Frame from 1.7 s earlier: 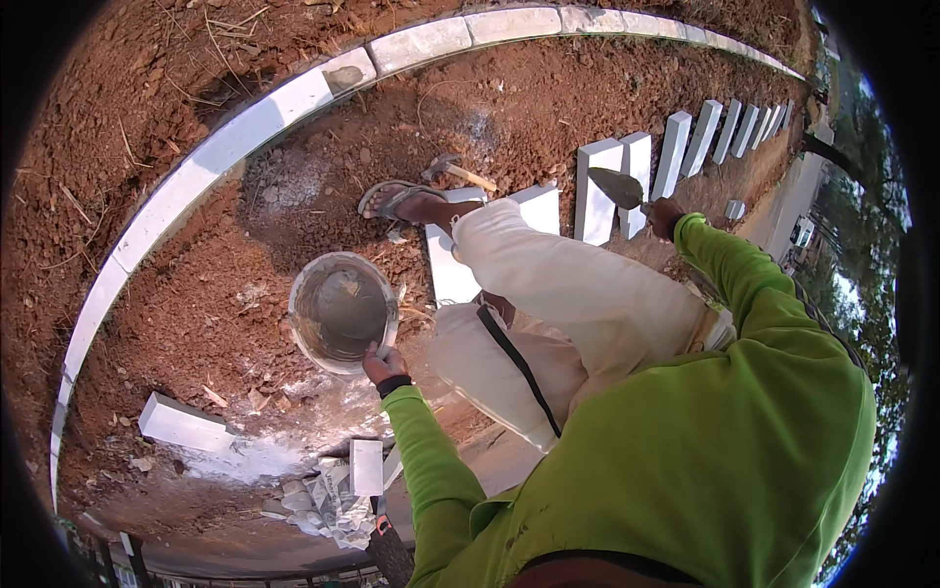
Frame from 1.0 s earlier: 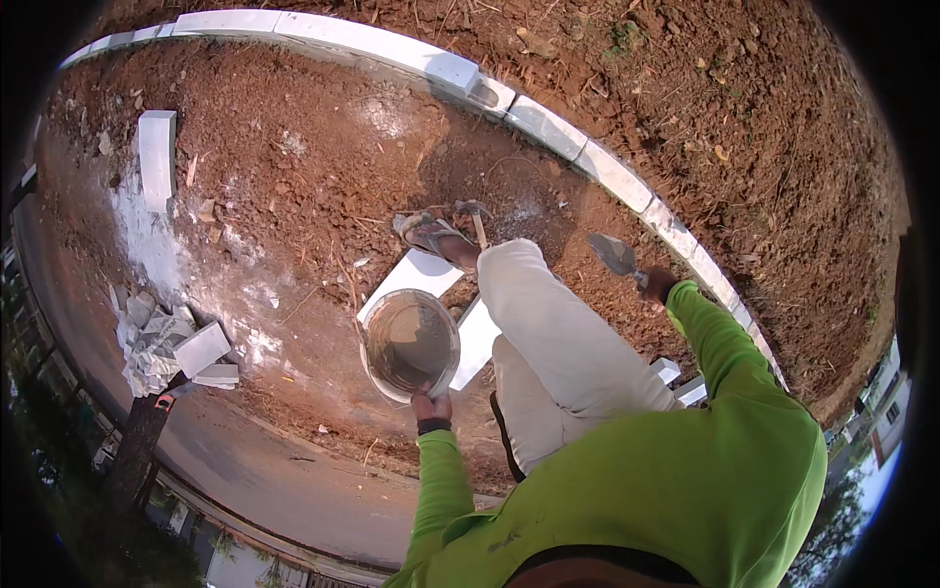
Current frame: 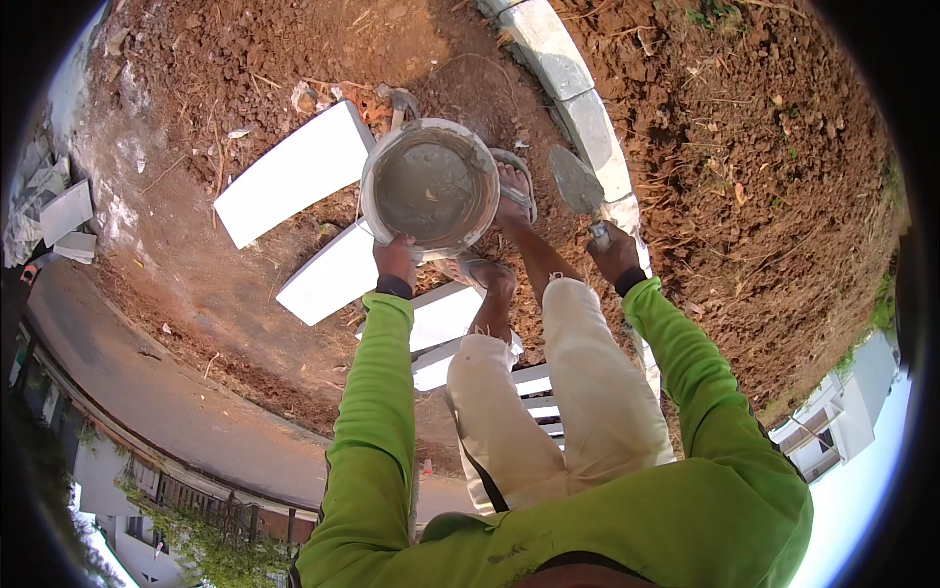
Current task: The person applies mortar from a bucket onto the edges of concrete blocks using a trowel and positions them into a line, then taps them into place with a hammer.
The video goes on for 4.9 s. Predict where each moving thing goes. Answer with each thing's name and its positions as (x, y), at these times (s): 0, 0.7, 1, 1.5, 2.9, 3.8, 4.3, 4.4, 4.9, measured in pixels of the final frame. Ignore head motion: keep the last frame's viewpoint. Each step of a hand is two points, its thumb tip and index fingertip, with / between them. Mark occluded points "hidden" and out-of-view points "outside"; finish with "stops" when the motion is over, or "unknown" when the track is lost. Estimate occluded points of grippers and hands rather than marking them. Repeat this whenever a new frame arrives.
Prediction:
mortar bucket: (429, 188) (437, 171) (445, 165) stops
metal trowel: (579, 185) (497, 145) (509, 127) (496, 130) (454, 167) outside (532, 11) (535, 13) (525, 1)
left hand: (407, 233)/(401, 225) (404, 193)/(399, 190) (419, 187)/(416, 182) (419, 183)/(414, 177) (407, 172)/(396, 157) stops
right hand: (589, 245)/(596, 234) (537, 172)/(543, 155) (550, 154)/(554, 151) (533, 156)/(539, 155) (541, 183)/(547, 175) (523, 28)/(532, 27) (538, 53)/(547, 43) (543, 58)/(549, 48) (529, 37)/(537, 28)

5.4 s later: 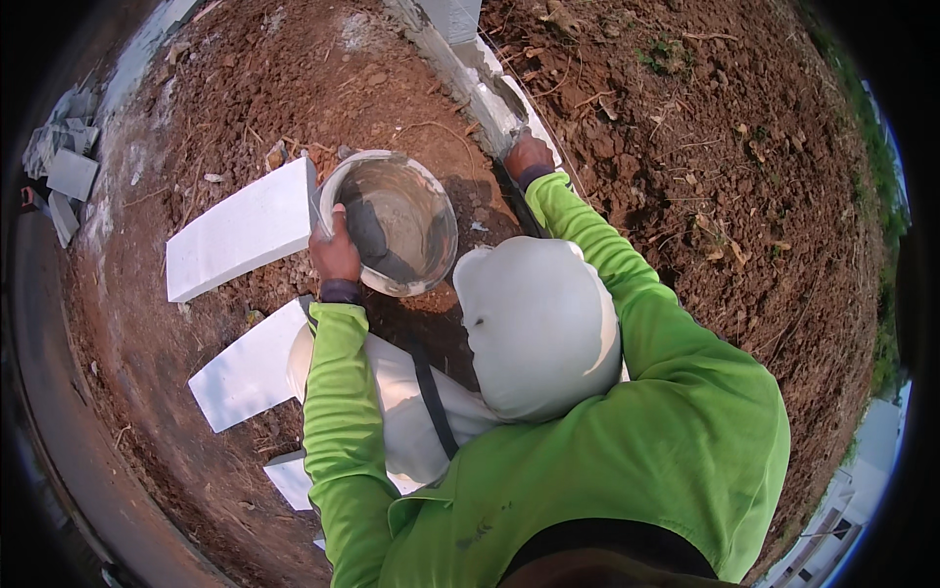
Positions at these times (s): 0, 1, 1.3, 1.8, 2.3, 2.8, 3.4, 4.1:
metal trowel: (508, 103) (413, 221) (410, 253) (493, 125) (516, 119) (530, 160) (422, 236) (498, 169)
right hand: (515, 151)/(523, 143) (459, 264)/(458, 250) (461, 274)/(461, 268) (505, 165)/(502, 173) (518, 174)/(531, 164) (536, 207)/(547, 197) (482, 258)/(482, 245) (520, 208)/(515, 208)

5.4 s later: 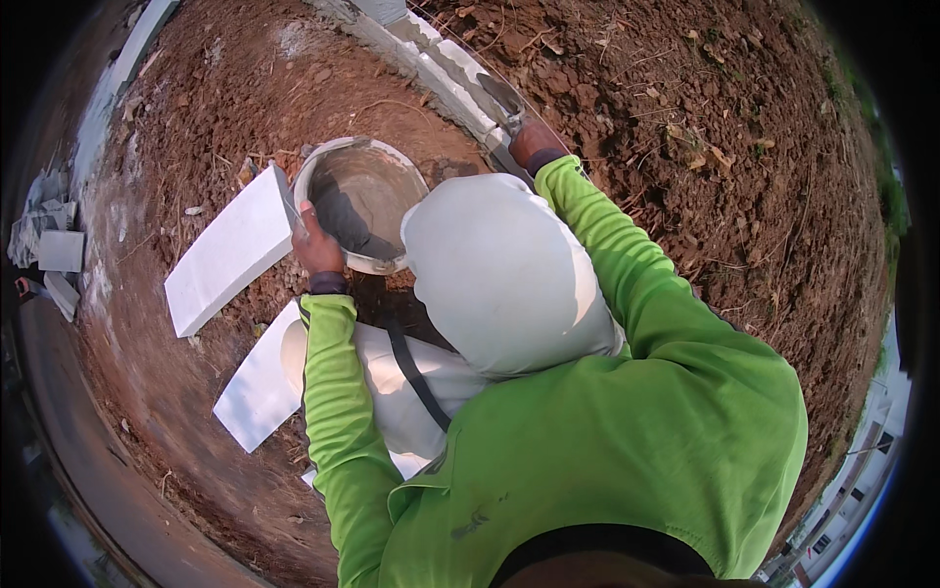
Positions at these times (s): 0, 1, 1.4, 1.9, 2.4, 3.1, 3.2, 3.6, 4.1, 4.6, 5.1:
mortar bucket: (360, 204) (372, 204) (366, 206) (363, 205) (354, 204) (353, 203) (357, 204) (363, 200) (367, 207) (353, 188) (350, 182)
metal trowel: (501, 97) (401, 171) (400, 215) (404, 191) (538, 151) (552, 184) (538, 174) (394, 193) (375, 225) (571, 164) (568, 196)
left hand: (310, 205)/(311, 207) (328, 199)/(321, 195) (317, 198)/(320, 197) (309, 207)/(320, 207) (305, 210)/(316, 207) (313, 216)/(312, 208) (312, 213)/(310, 203) (333, 209)/(323, 207) (313, 205)/(324, 208) (306, 212)/(317, 205) (306, 209)/(315, 201)
right hand: (520, 137)/(522, 137) (476, 218)/(477, 196) (467, 244)/(464, 226) (479, 222)/(473, 213) (550, 194)/(554, 185) (569, 238)/(574, 226) (559, 228)/(563, 214) (478, 211)/(480, 197) (489, 221)/(489, 212) (574, 220)/(579, 211) (577, 246)/(583, 233)

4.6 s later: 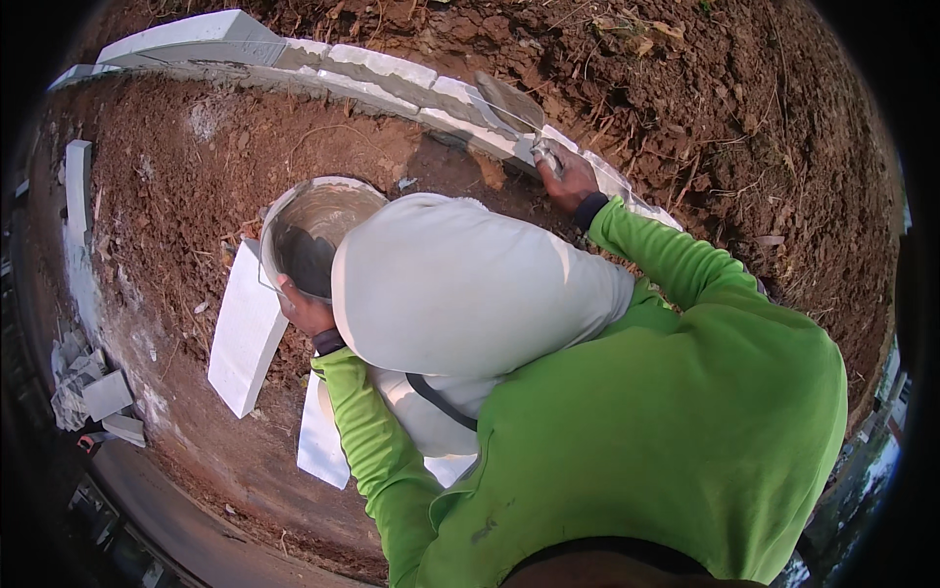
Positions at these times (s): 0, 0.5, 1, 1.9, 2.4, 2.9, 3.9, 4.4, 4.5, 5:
mortar bucket: (313, 232) (308, 228) (314, 241) (321, 241) (327, 247) (325, 251) (318, 244) (306, 240) (304, 239) (299, 234)
metal trowel: (511, 104) (525, 138) (527, 146) (372, 151) (317, 61) (323, 69) (420, 100) (479, 125) (497, 134) (556, 165)
right hand: (540, 160)/(543, 147) (556, 184)/(558, 168) (564, 198)/(566, 173) (409, 176)/(417, 170) (330, 73)/(340, 83) (351, 94)/(353, 91) (448, 125)/(457, 112) (504, 159)/(517, 146) (519, 165)/(533, 154) (580, 201)/(590, 190)

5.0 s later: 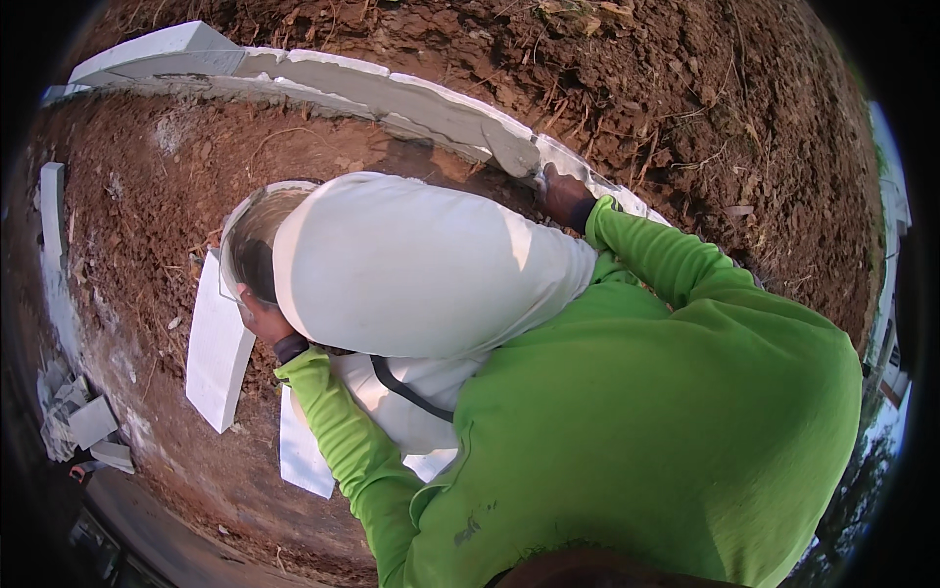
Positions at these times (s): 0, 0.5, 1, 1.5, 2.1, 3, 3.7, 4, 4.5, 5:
mortar bucket: (261, 238) (260, 238) (264, 241) (279, 248) (289, 250) (300, 256) (304, 251) (299, 248) (294, 245) (282, 259)
metal trowel: (513, 151) (541, 163) (544, 195) (561, 169) (392, 132) (275, 74) (285, 78) (279, 79) (287, 273) (271, 247)
left hand: (242, 287)/(253, 277) (242, 288)/(252, 279) (244, 289)/(252, 281) (246, 285)/(253, 282) (249, 284)/(253, 280) (244, 297)/(257, 293) (245, 290)/(258, 286) (243, 287)/(252, 282) (241, 296)/(245, 301) (262, 329)/(263, 320)
right hand: (539, 185)/(549, 174) (569, 198)/(578, 187) (566, 227)/(576, 210) (584, 208)/(594, 193) (421, 153)/(429, 147) (325, 90)/(322, 73) (338, 79)/(324, 63) (340, 81)/(329, 64) (340, 201)/(334, 195) (281, 214)/(276, 196)

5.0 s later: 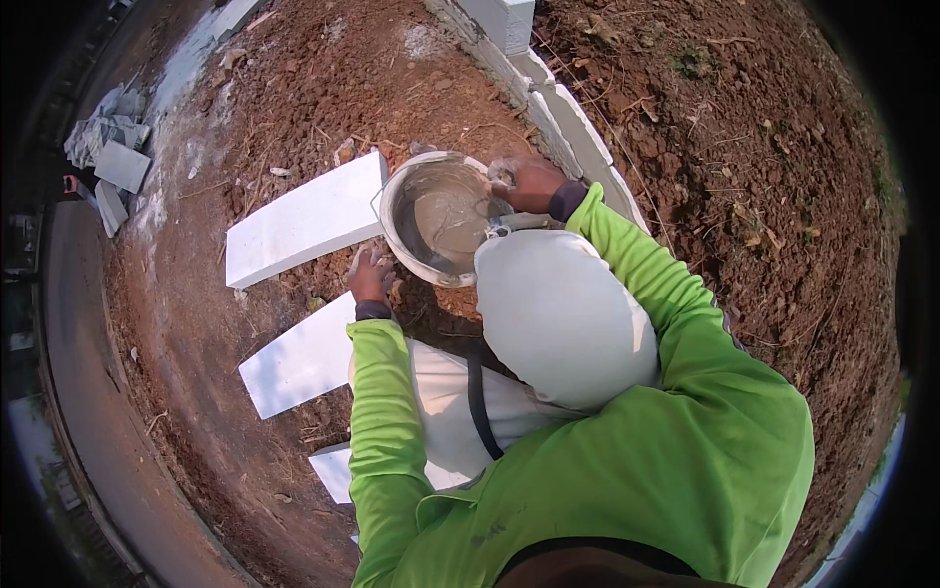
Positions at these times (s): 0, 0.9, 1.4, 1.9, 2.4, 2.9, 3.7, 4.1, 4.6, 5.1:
metal trowel: (482, 229) (482, 229) (482, 229) (482, 229) (482, 229) (460, 230) (427, 232) (425, 239) (328, 143) (160, 141)
white concrete block: (305, 219) (302, 225) (292, 266) (240, 217) (242, 176) (246, 161) (293, 215) (296, 218) (248, 157) (245, 160)
left hand: (365, 249)/(366, 245) (310, 226)/(317, 227) (269, 291)/(284, 272) (184, 289)/(248, 247) (211, 171)/(141, 195) (214, 157)/(159, 187) (215, 173)/(185, 162) (207, 164)/(177, 170) (219, 161)/(160, 182) (216, 164)/(154, 185)
right hand: (492, 190)/(494, 174) (483, 138)/(480, 137) (300, 190)/(257, 226) (253, 130)/(176, 160) (237, 97)/(174, 78) (520, 224)/(517, 209) (466, 198)/(468, 194) (463, 200)/(450, 188) (443, 130)/(439, 142) (303, 97)/(253, 80)

